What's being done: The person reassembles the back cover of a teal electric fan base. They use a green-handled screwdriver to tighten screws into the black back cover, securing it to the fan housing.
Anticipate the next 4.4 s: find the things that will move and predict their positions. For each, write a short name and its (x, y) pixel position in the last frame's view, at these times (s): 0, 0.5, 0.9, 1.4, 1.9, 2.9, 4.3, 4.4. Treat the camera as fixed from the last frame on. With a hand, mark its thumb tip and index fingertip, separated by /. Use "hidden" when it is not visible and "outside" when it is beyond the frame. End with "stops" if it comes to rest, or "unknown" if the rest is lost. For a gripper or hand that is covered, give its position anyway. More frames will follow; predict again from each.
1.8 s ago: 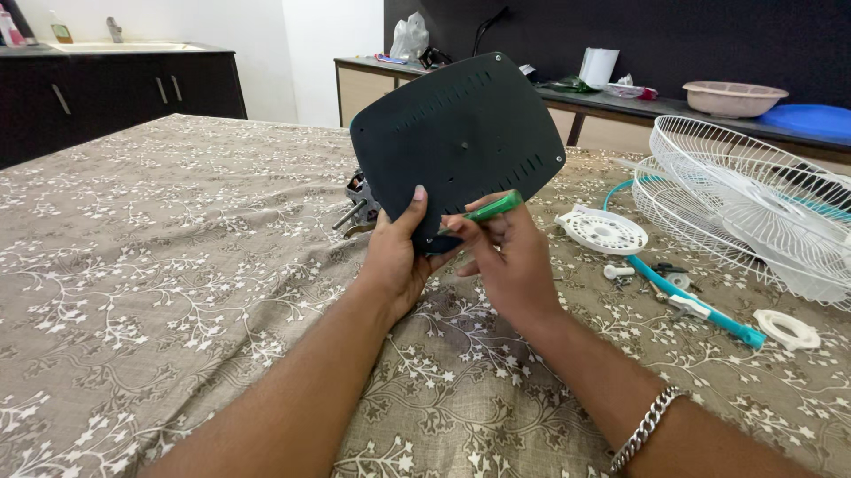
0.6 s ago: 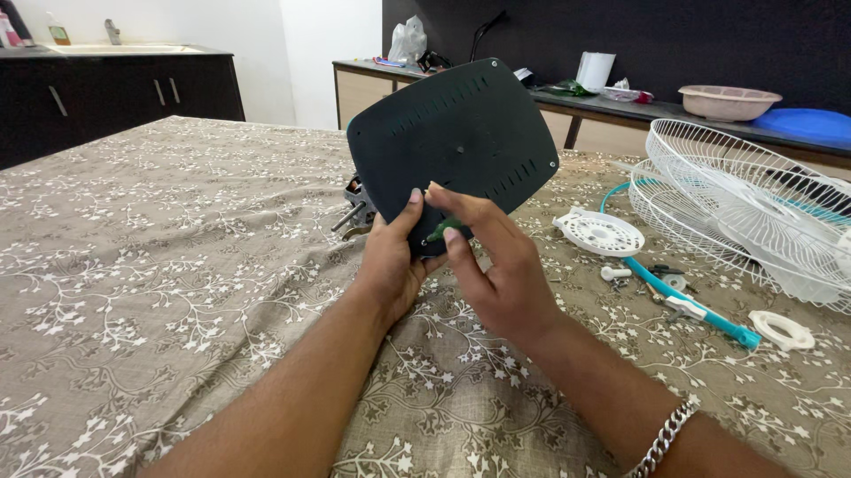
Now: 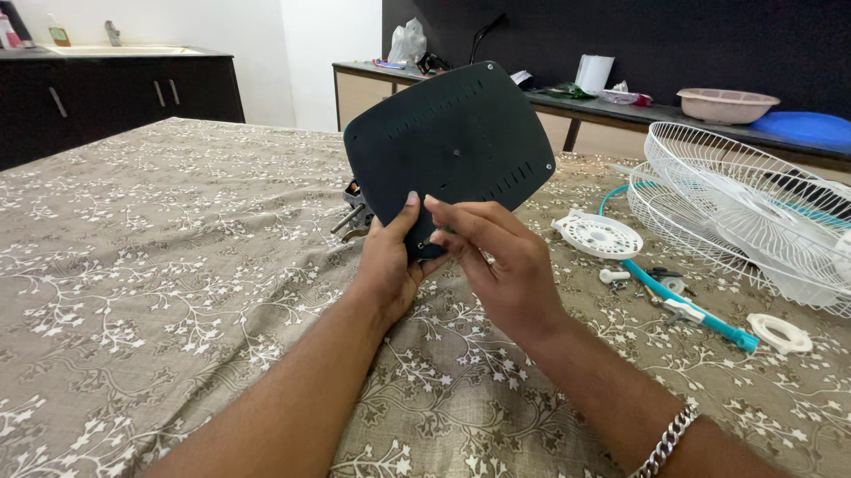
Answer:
teal fan base with black cover: (452, 155) (456, 160) (456, 162) (451, 160) (455, 165) (466, 195) (469, 213) (472, 213)
green-handled screwdriver: (440, 227) (443, 233) (445, 237) (447, 242) (503, 252) (576, 265) stops
small silver screw: (420, 246) (423, 248) (422, 250) hidden hidden (393, 273) stops
left hand: (410, 195)/(420, 195) (413, 198)/(421, 200) (413, 206)/(420, 201) (407, 199)/(419, 198) (409, 201)/(417, 203) (412, 214)/(415, 204) (387, 174)/(367, 169) (392, 169)/(369, 155)
right hand: (442, 241)/(427, 197) (445, 242)/(425, 209) (444, 248)/(420, 200) (436, 251)/(436, 226) (440, 264)/(416, 232) (553, 288)/(566, 281) (566, 273)/(571, 277) (573, 275)/(576, 278)

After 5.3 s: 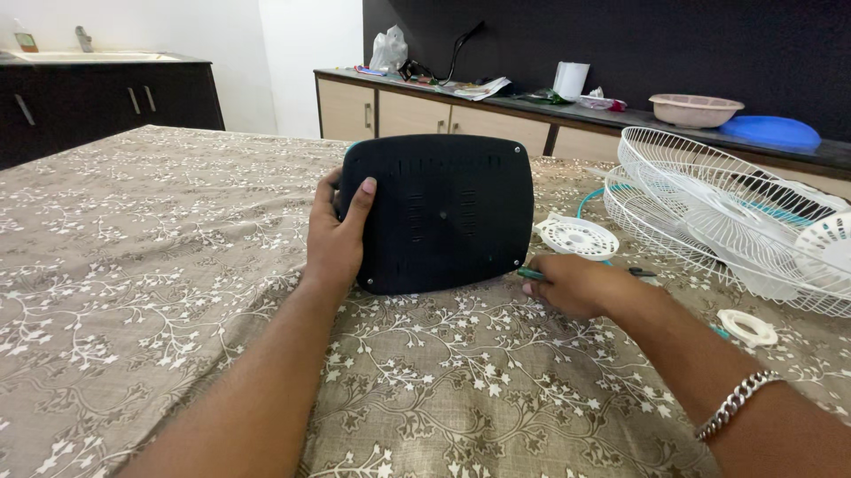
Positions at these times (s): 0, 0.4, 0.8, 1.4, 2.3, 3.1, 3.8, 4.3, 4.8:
green-handled screwdriver: (535, 276) (545, 280) (530, 283) (460, 182) (389, 143) (445, 188) (435, 147) (403, 150) (393, 162)
left hand: (368, 181)/(355, 171) (368, 182)/(357, 170) (367, 183)/(353, 174) (355, 175)/(349, 142) (359, 175)/(352, 140) (380, 162)/(353, 151) (376, 160)/(365, 146) (371, 161)/(354, 139) (369, 162)/(366, 147)
right hand: (523, 286)/(539, 289) (525, 298)/(541, 292) (523, 298)/(530, 290) (429, 200)/(432, 199) (365, 154)/(361, 159) (449, 145)/(436, 164) (421, 157)/(422, 133) (399, 158)/(405, 137) (390, 172)/(385, 151)

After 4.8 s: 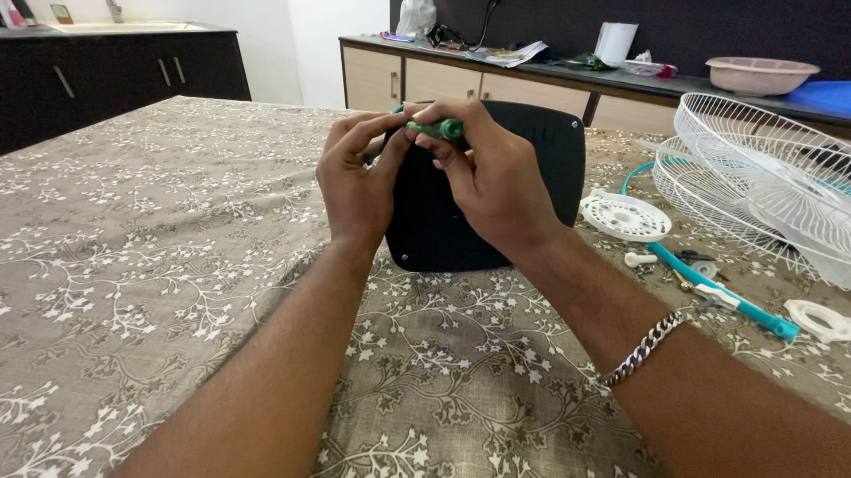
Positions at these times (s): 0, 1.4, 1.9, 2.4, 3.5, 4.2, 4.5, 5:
green-handled screwdriver: (437, 129) (399, 124) hidden hidden hidden hidden hidden hidden
left hand: (407, 130)/(404, 114) (397, 133)/(393, 114) (392, 134)/(390, 119) (391, 143)/(391, 127) (391, 134)/(389, 123) stops
right hand: (434, 141)/(430, 115) (416, 141)/(390, 90) (398, 139)/(364, 95) (392, 153)/(364, 120) (406, 144)/(380, 100) (407, 140)/(375, 105) (409, 126)/(392, 109) (412, 131)/(393, 111)

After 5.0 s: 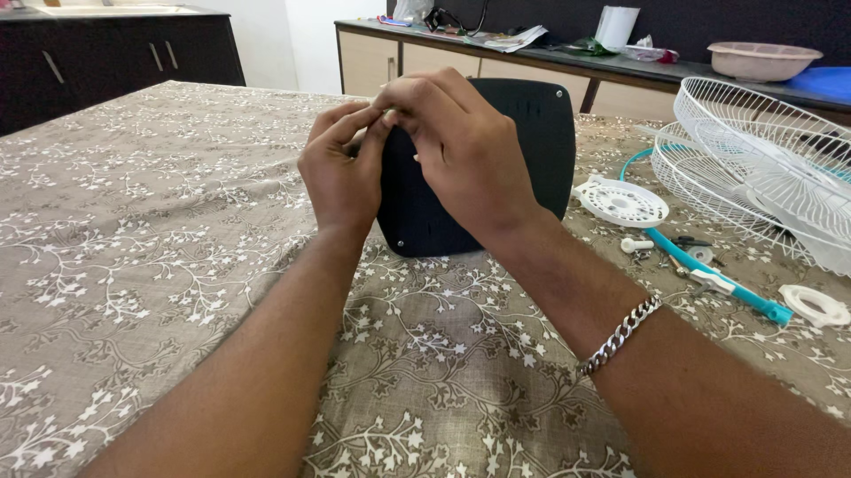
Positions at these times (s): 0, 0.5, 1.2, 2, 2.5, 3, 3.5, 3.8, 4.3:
teal fan base with black cover: (476, 167) (477, 169) (490, 166) (480, 166) (482, 168) (478, 173) (421, 175) (325, 193) (193, 229)
green-handled screwdriver: hidden hidden hidden hidden (497, 76) (616, 209) hidden hidden hidden
left hand: (389, 115)/(384, 100) (388, 116)/(384, 98) (394, 126)/(402, 103) (397, 120)/(382, 92) (402, 120)/(379, 102) (386, 124)/(394, 137) (303, 98)/(341, 131) (194, 78)/(255, 124) (73, 76)/(136, 115)
right hand: (403, 110)/(382, 88) (407, 125)/(374, 82) (371, 149)/(342, 130) (410, 113)/(402, 97) (493, 42)/(517, 5) (587, 182)/(588, 160) (583, 243)/(580, 219) (570, 240)/(577, 227) (540, 230)/(544, 222)

